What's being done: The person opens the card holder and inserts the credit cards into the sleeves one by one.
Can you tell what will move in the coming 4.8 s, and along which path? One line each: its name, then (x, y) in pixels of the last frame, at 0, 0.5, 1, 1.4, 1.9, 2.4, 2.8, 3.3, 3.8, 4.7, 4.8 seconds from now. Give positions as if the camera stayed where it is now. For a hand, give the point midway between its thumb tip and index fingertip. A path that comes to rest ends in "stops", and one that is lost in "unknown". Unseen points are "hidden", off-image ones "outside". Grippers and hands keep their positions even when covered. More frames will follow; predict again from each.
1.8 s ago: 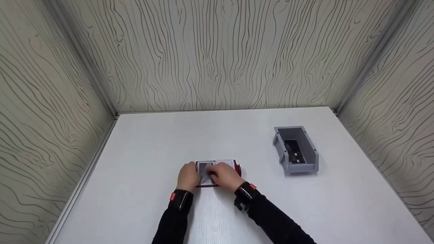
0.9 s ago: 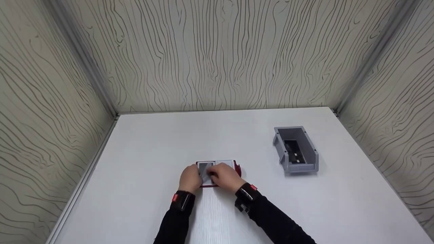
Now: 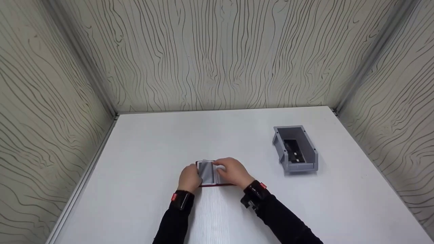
right hand: (221, 172) (233, 166) (251, 158) (275, 148) (294, 145) (295, 151) (297, 156) (297, 157) (297, 157) stops

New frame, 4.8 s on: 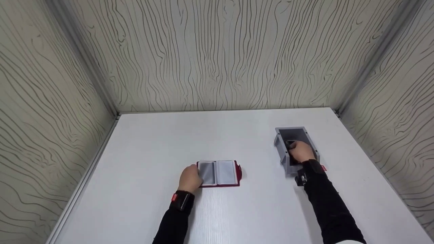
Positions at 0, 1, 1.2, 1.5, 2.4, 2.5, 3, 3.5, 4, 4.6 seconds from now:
black VIP card: (291, 147) (296, 142) (297, 139) (296, 137) (282, 136) (280, 137) (271, 139) (259, 144) (245, 150) (234, 156)
right hand: (296, 155) (307, 148) (308, 146) (308, 143) (295, 144) (292, 144) (282, 147) (271, 151) (257, 158) (245, 164)

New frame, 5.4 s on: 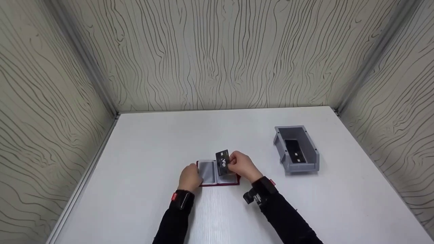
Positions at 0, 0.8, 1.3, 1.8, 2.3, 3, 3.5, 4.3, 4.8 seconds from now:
black VIP card: (223, 163) (220, 170) (219, 171) (216, 171) (211, 172) stops
right hand: (236, 170) (233, 176) (232, 176) (229, 177) (225, 178) (222, 176) (223, 175) (231, 166) (234, 166)

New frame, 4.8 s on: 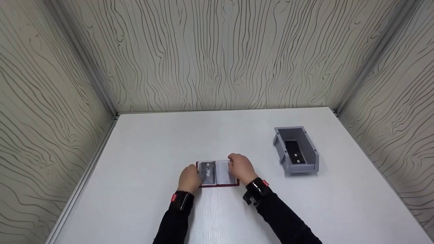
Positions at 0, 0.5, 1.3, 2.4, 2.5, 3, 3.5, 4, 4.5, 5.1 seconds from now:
right hand: (234, 167) (234, 169) (234, 171) (231, 173) (230, 173) (225, 175) (221, 177) (216, 178) stops

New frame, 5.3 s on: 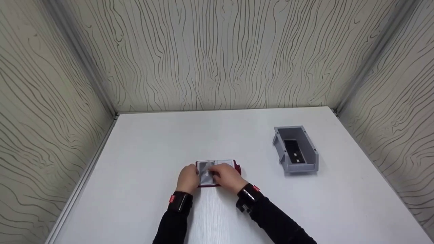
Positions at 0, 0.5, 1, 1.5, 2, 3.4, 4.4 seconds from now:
right hand: (216, 179) (216, 179) (221, 174) (228, 168) (245, 159) (297, 145) (297, 156)

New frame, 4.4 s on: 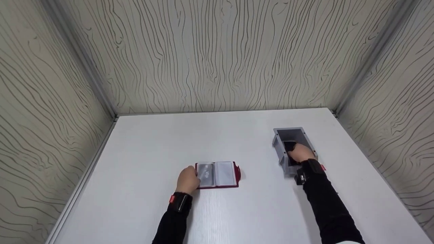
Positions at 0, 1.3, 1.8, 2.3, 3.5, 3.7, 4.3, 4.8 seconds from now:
plain black chip card: (290, 148) (290, 147) (289, 147) (290, 148) (286, 146) (284, 145) (286, 144) (290, 138)
right hand: (297, 158) (294, 156) (295, 156) (295, 157) (294, 151) (293, 152) (296, 152) (302, 147)

